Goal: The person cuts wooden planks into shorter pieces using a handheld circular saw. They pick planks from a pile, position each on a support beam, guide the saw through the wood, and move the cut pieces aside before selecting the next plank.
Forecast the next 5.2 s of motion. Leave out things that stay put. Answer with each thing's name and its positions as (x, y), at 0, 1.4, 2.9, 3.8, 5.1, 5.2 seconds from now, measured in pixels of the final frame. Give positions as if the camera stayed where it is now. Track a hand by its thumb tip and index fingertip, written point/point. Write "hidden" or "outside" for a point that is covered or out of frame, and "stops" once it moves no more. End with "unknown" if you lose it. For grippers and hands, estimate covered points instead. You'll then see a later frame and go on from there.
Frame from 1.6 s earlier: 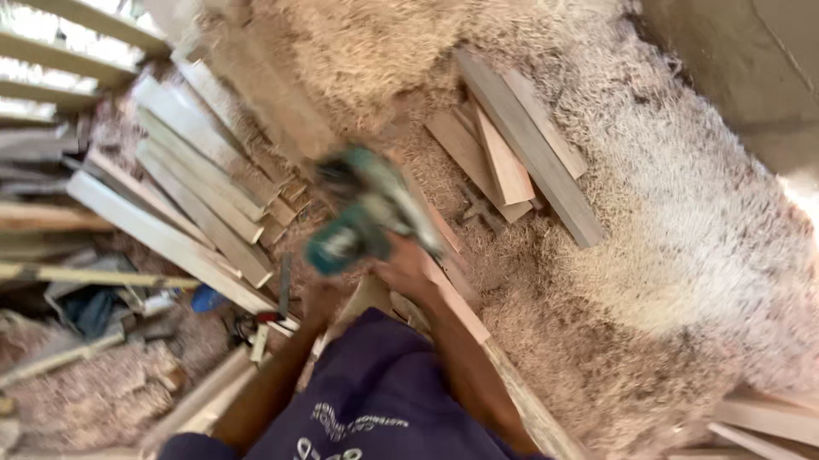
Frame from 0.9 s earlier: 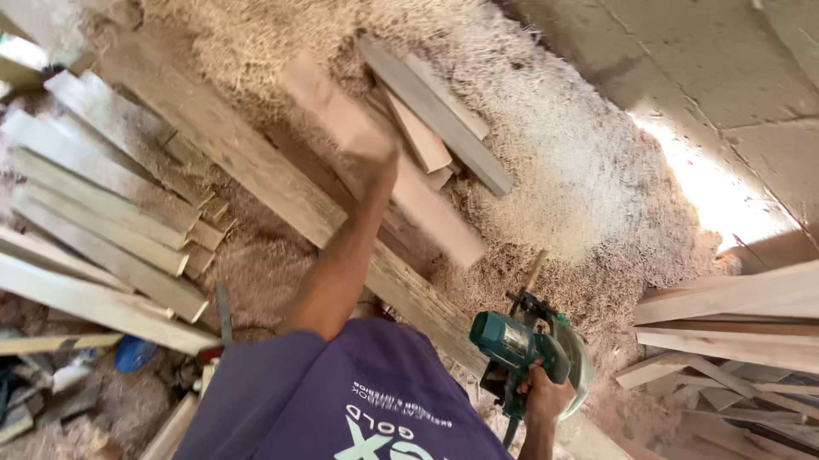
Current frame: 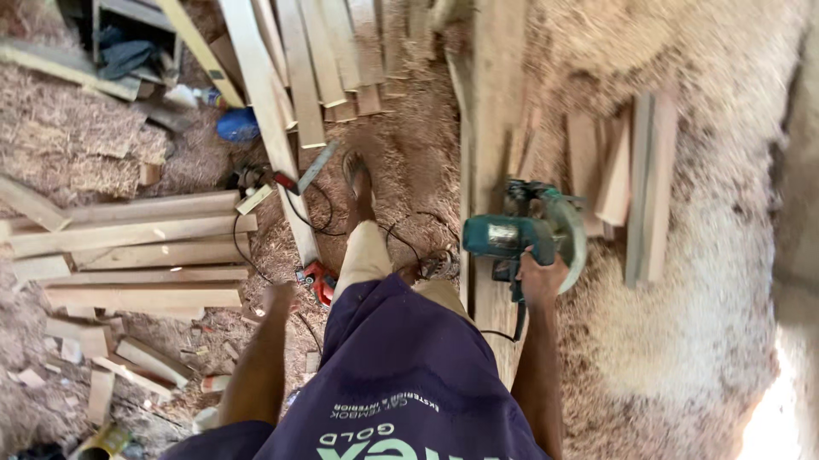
teal handheld circular saw: (527, 239) (558, 229) (537, 400) (484, 294) (481, 236) (479, 232)
long pale wooden plank: (298, 64) (281, 36) (505, 118) (508, 152) (530, 112) (533, 104)
left hand: (297, 304)/(292, 295) (322, 139)/(332, 144) (513, 221)/(463, 191) (455, 209)/(492, 164) (476, 124)/(494, 71) (473, 121)/(493, 59)
right hand: (528, 251)/(528, 253) (528, 247)/(535, 246) (531, 412)/(532, 412) (477, 319)/(479, 314) (466, 257)/(473, 252) (463, 252)/(471, 248)

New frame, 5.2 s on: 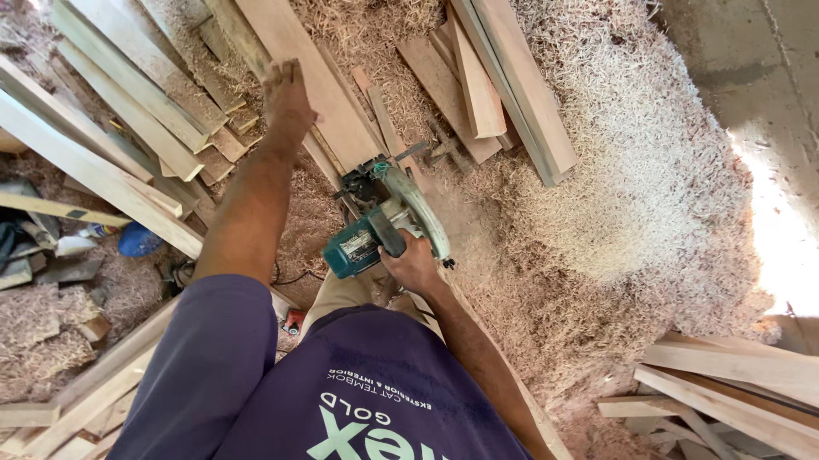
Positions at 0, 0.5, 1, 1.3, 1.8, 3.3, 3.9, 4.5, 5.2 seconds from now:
teal handheld circular saw: (386, 221) (366, 195) (348, 172) (338, 161) (320, 138) (279, 66) (265, 39) (252, 11) outside
long pale wooden plank: (320, 89) (304, 56) (297, 39) (301, 39) (306, 55) (306, 55) (306, 55) (306, 55) (287, 57)
left hand: (320, 116)/(292, 45) (317, 123)/(287, 56) (293, 95)/(284, 57) (278, 90)/(283, 66) (226, 143)/(216, 123) (336, 165)/(324, 172) (349, 165)/(328, 172) (361, 162)/(333, 169) (371, 167)/(353, 163)
right hand: (381, 251)/(390, 239) (354, 229)/(362, 215) (328, 208)/(335, 192) (315, 195)/(322, 183) (296, 167)/(306, 156) (254, 87)/(253, 81) (242, 50)/(247, 40) (231, 13)/(240, 6) outside

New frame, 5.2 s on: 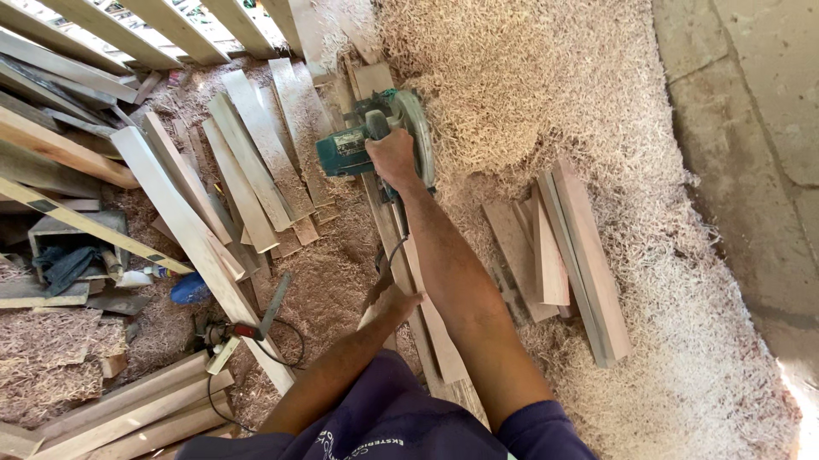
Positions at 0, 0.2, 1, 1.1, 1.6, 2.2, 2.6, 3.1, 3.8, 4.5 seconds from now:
teal handheld circular saw: (377, 138) (378, 138) (385, 143) (388, 154) (419, 246) (412, 243) (398, 222) (384, 201) (372, 183) (368, 164)
long pale wooden plank: (412, 230) (413, 231) (407, 220) (409, 227) (440, 332) (448, 324) (447, 320) (471, 318) (486, 292) (482, 279)
left hand: (427, 293)/(409, 281) (426, 298)/(404, 299) (460, 311)/(491, 305) (465, 324)/(496, 317) (477, 409)/(510, 405) (464, 415)/(499, 403) (453, 418)/(490, 402) (441, 424)/(482, 402) (431, 383)/(463, 352) (433, 387)/(463, 353)
right hand: (362, 133)/(375, 142) (363, 134)/(373, 143) (377, 149)/(378, 142) (380, 163)/(382, 151) (414, 258)/(423, 243) (402, 258)/(409, 251) (381, 238)/(386, 234) (358, 217)/(366, 203) (336, 199)/(341, 194) (328, 177)/(332, 169)

